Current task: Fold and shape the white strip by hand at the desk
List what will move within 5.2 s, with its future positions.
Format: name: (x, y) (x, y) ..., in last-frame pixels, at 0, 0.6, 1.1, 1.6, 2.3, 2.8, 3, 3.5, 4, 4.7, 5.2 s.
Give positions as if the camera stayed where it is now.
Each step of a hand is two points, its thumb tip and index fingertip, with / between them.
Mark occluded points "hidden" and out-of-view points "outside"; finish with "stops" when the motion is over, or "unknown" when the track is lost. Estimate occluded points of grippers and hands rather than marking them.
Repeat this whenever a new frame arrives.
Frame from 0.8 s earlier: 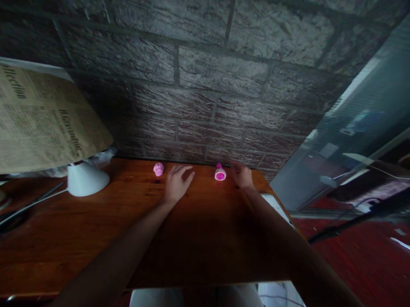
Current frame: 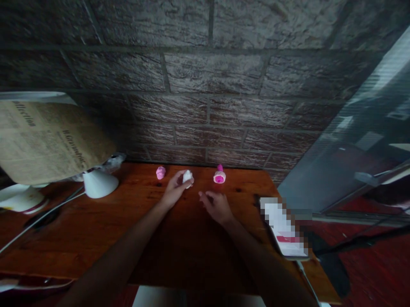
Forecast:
white clay strip: (188, 177) (178, 181) (178, 184) (179, 178) (196, 193) (198, 194) (199, 192) (197, 192) (199, 200) (202, 200) (203, 197)
left hand: (194, 180)/(190, 173) (190, 174)/(186, 184) (183, 171)/(183, 186) (191, 176)/(189, 188) (202, 196)/(203, 187) (201, 196)/(200, 200) (199, 193)/(201, 198) (198, 196)/(198, 195) (196, 195)/(198, 193) (197, 195)/(202, 184) (198, 194)/(203, 185)
right hand: (200, 192)/(202, 204) (203, 188)/(202, 199) (206, 188)/(204, 200) (209, 184)/(207, 198) (197, 183)/(192, 180) (197, 194)/(195, 187) (196, 195)/(196, 186) (201, 193)/(199, 184) (206, 192)/(203, 192) (206, 198)/(204, 195) (205, 197)/(205, 193)

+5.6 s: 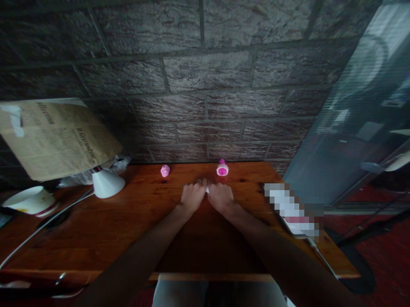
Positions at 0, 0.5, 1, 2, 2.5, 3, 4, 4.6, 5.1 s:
white clay strip: (208, 189) (211, 182) (212, 182) (210, 180) (210, 180) (208, 181) (212, 182) (218, 176) (222, 177)
left hand: (203, 186)/(205, 184) (207, 181)/(210, 175) (210, 177)/(211, 174) (213, 180)/(217, 176) (214, 178)/(217, 174) (214, 179)/(217, 173) (212, 169)/(216, 173) (213, 171)/(217, 179) (223, 183)/(221, 182)
right hand: (211, 189)/(208, 188) (210, 187)/(210, 187) (201, 188)/(203, 192) (200, 187)/(204, 192) (204, 186)/(202, 189) (203, 187)/(200, 189) (204, 188)/(207, 192) (218, 167)/(218, 182) (223, 163)/(219, 175)

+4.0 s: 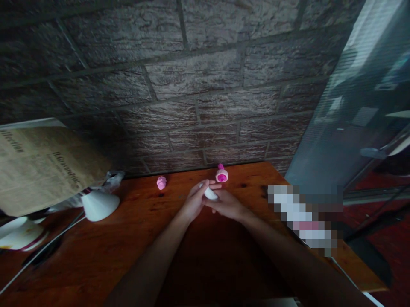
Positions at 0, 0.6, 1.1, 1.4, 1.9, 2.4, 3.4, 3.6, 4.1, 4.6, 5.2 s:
white clay strip: (211, 194) (216, 187) (221, 188) (219, 190) (217, 195) (219, 191) (218, 194) (217, 194) (217, 195) (217, 195) (216, 199)
left hand: (210, 181)/(214, 183) (211, 183)/(216, 189) (223, 195)/(221, 193) (224, 199)/(223, 194) (226, 202)/(224, 201) (227, 205)/(228, 201) (217, 190)/(223, 194) (218, 193)/(221, 198) (216, 189)/(223, 195) (219, 191)/(225, 197) (220, 192)/(226, 199)
right hand: (203, 201)/(207, 205) (215, 177)/(218, 193) (221, 173)/(218, 186) (213, 183)/(218, 193) (212, 184)/(214, 195) (217, 180)/(215, 191) (219, 174)/(214, 186) (218, 175)/(215, 187) (217, 179)/(212, 184) (219, 177)/(216, 186) (215, 183)/(222, 198)

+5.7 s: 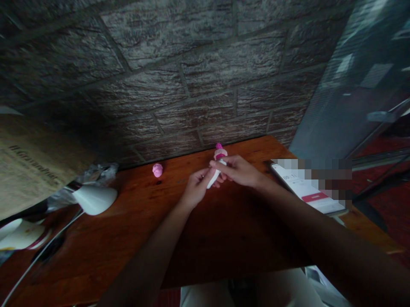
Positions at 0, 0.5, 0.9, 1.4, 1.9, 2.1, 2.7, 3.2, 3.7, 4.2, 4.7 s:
left hand: (216, 170)/(222, 178) (210, 166)/(221, 175) (210, 166)/(220, 176) (209, 166)/(218, 173) (213, 168)/(218, 173) (215, 169)/(219, 172) (215, 169)/(221, 170) (214, 168)/(222, 170) (214, 168)/(220, 168) (218, 170)/(224, 172) (220, 172)/(227, 174)
right hand: (209, 164)/(221, 179) (212, 160)/(212, 169) (211, 164)/(204, 164) (211, 164)/(210, 172) (213, 157)/(216, 170) (211, 163)/(212, 170) (211, 163)/(211, 166) (212, 163)/(210, 161) (211, 163)/(211, 163) (211, 163)/(211, 163) (214, 156)/(213, 159)

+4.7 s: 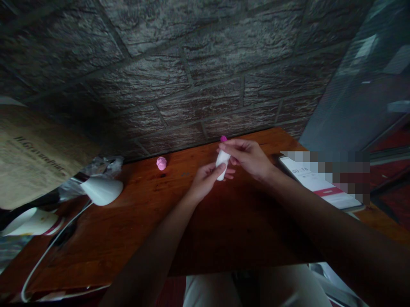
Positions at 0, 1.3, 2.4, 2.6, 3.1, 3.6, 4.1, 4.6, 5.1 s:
white clay strip: (222, 165) (223, 165) (228, 159) (228, 158) (222, 157) (220, 161) (221, 163) (220, 166) (220, 166)
left hand: (226, 165)/(232, 167) (227, 167)/(232, 169) (231, 172)/(234, 173) (232, 173)/(234, 174) (226, 167)/(228, 171) (225, 165)/(230, 167) (226, 166)/(229, 169) (226, 166)/(230, 166) (222, 162)/(229, 166)
right hand: (219, 148)/(218, 151) (215, 154)/(218, 160) (219, 146)/(221, 157) (219, 147)/(221, 157) (220, 142)/(223, 155) (217, 150)/(222, 161) (216, 152)/(220, 160) stops

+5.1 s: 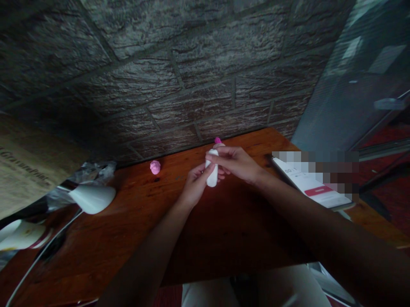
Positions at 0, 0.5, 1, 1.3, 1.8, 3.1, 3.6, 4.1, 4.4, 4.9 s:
white clay strip: (212, 168) (212, 169) (210, 173) (209, 173) (212, 176) (208, 173) (211, 174) (210, 173) (209, 172) (211, 175)
left hand: (215, 164)/(223, 167) (215, 164)/(223, 166) (209, 163)/(220, 168) (208, 163)/(220, 170) (210, 167)/(223, 172) (214, 164)/(219, 164) (204, 156)/(219, 162) (205, 157)/(216, 163) (204, 159)/(215, 165) (206, 161)/(218, 168)
right hand: (205, 156)/(210, 164) (206, 156)/(211, 166) (212, 157)/(203, 155) (213, 155)/(204, 154) (213, 153)/(206, 156) (211, 151)/(206, 158) (210, 153)/(208, 159) (214, 146)/(207, 155) (213, 150)/(206, 156) (210, 154)/(210, 162)

